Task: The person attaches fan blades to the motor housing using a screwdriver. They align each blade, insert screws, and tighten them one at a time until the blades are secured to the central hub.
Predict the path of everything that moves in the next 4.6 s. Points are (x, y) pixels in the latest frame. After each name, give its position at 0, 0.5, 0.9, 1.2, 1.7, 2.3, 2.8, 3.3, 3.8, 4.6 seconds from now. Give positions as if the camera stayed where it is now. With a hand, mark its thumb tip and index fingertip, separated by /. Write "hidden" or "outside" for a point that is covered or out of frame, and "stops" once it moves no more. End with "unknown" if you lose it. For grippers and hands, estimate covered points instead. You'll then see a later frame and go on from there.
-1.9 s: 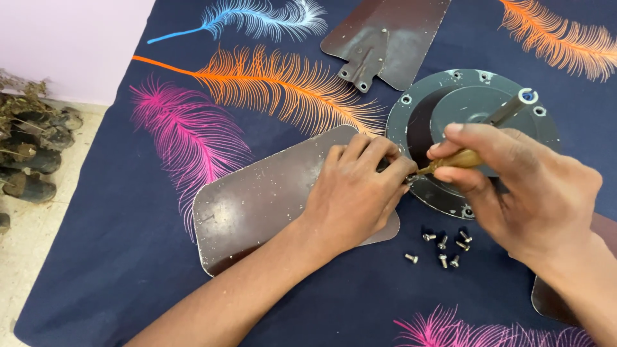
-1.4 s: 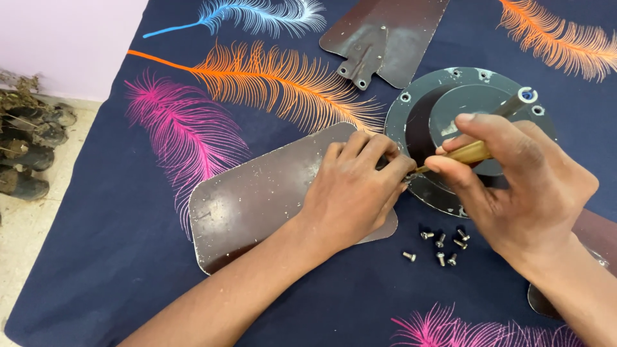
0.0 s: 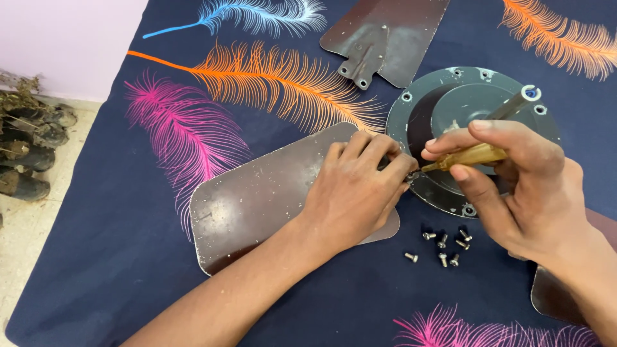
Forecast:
yellow-handled screwdriver: (461, 159) (462, 156) (458, 160) (462, 156) (456, 150) (457, 162) (449, 171) (476, 143) hidden hidden
left hand: (404, 189)/(412, 166) (403, 189)/(412, 167) (402, 189)/(411, 166) (404, 190)/(412, 167) (420, 177)/(420, 162) (411, 181)/(420, 166) (422, 180)/(417, 172) (417, 177)/(415, 172) (422, 177)/(414, 174) (427, 177)/(411, 174)
right hand: (460, 166)/(476, 119) (457, 160)/(480, 117) (443, 155)/(479, 121) (444, 159)/(481, 113) (450, 150)/(466, 107) (437, 159)/(467, 124) (428, 169)/(451, 135) (491, 152)/(454, 171) (496, 116)/(482, 172) (504, 114)/(477, 173)

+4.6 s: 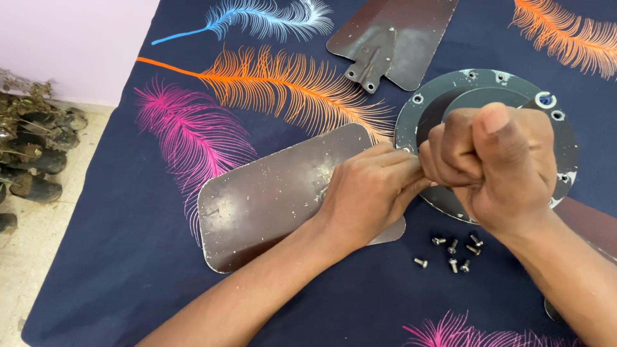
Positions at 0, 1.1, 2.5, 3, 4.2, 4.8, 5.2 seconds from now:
yellow-handled screwdriver: hidden hidden hidden hidden (466, 144) (497, 134) (446, 138)
left hand: (433, 181)/(416, 177) (435, 181)/(424, 168) (432, 181)/(421, 171) (430, 183)/(423, 174) (403, 178)/(397, 136) (403, 177)/(396, 142) (404, 177)/(396, 143)
right hand: (510, 119)/(483, 177) (495, 125)/(483, 174) (504, 125)/(482, 180) (507, 142)/(477, 180) (446, 146)/(476, 93) (462, 137)/(517, 99) (427, 140)/(465, 110)

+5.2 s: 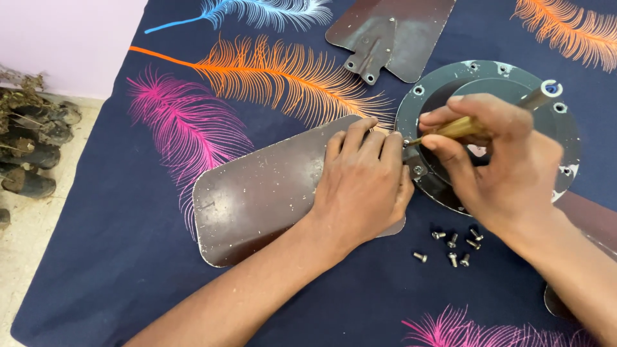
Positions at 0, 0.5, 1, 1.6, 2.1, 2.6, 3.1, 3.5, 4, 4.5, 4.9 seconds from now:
yellow-handled screwdriver: (449, 131) (446, 129) (467, 135) hidden hidden hidden hidden hidden hidden (486, 176) (483, 171)
small silver screw: (420, 256) (420, 256) (420, 256) (420, 256) (420, 256) (412, 195) (405, 141) stops
left hand: (405, 172)/(397, 138) (404, 174)/(399, 138) (405, 177)/(400, 140) (410, 186)/(421, 159) (412, 280)/(425, 257) (433, 245)/(431, 232) (401, 144)/(403, 129) (401, 147)/(407, 133) (402, 149)/(409, 135) (396, 148)/(407, 111) (397, 149)/(409, 121)
right hand: (430, 134)/(470, 101) (422, 133)/(461, 95) (442, 135)/(495, 97) (456, 251)/(455, 235) (461, 241)/(466, 227) (484, 219)/(485, 210) (469, 216)/(468, 207) (469, 216)/(468, 208) (470, 215)/(471, 208) (416, 193)/(420, 154) (406, 184)/(413, 147)

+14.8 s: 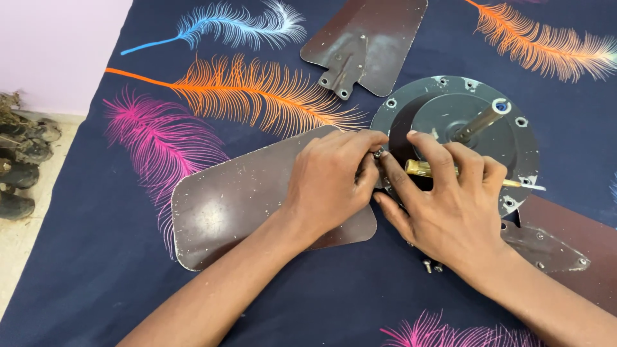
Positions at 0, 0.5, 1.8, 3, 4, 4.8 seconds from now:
yellow-handled screwdriver: (455, 174) (457, 177) (449, 179) (452, 189) stops

